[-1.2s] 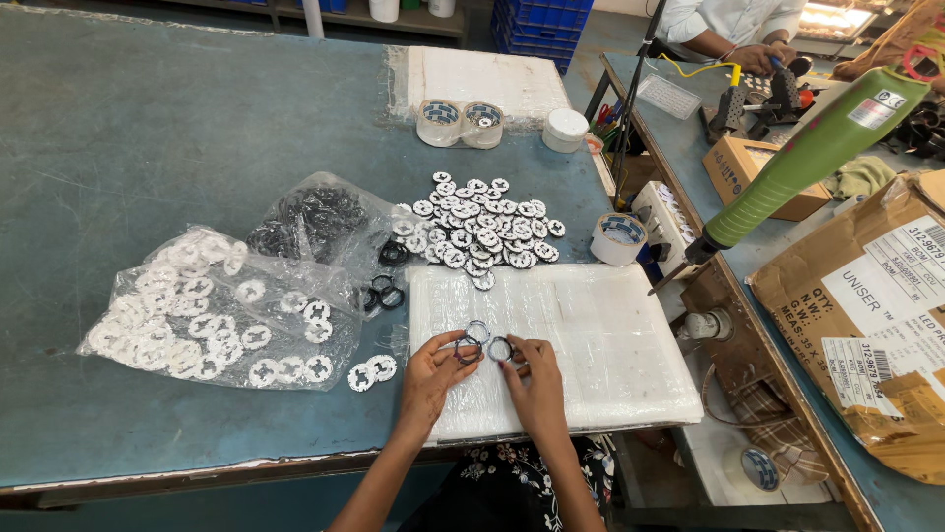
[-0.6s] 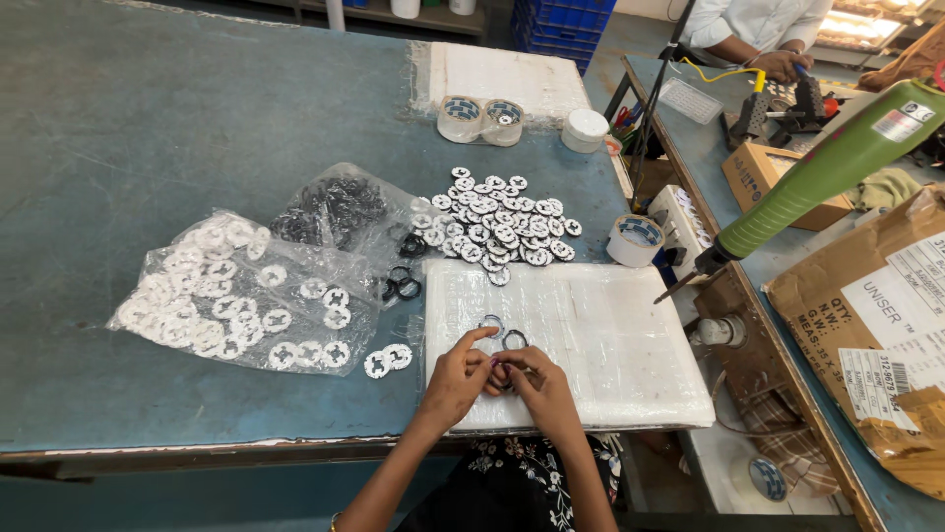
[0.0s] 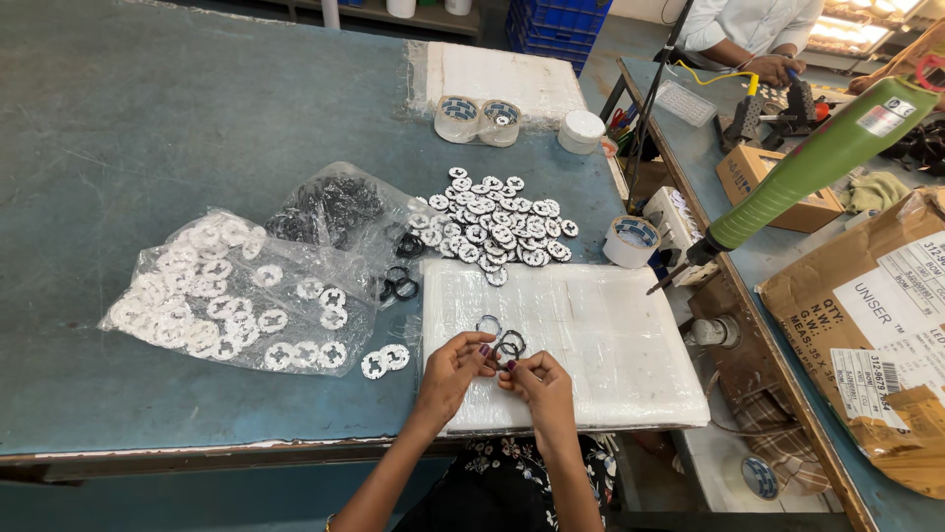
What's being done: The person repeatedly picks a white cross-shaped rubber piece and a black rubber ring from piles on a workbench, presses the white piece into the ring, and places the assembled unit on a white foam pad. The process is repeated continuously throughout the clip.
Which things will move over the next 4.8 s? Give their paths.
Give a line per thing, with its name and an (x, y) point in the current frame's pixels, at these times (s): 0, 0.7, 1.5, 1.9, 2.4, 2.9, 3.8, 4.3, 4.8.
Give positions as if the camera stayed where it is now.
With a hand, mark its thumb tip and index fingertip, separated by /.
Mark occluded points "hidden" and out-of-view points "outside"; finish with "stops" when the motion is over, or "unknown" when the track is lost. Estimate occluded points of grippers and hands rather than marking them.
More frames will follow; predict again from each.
black rubber ring: (503, 356) (504, 354) (504, 351) (505, 356) (512, 373) stops
white disc with cross cutout: (375, 365) (375, 365) (380, 354) (542, 375) (537, 384) (516, 372) (510, 371) stops
left hand: (485, 350)/(494, 338) (495, 356)/(497, 345) (505, 348)/(513, 335) (499, 353)/(509, 342) (501, 361)/(512, 352) (494, 369)/(511, 351) stops
right hand: (515, 364)/(517, 369) (469, 348)/(471, 338) (397, 368)/(388, 335) (546, 392)/(541, 357) (539, 401)/(546, 373) (518, 391)/(524, 359) (510, 388)/(520, 360) (508, 388)/(517, 363) (519, 376)/(518, 361)

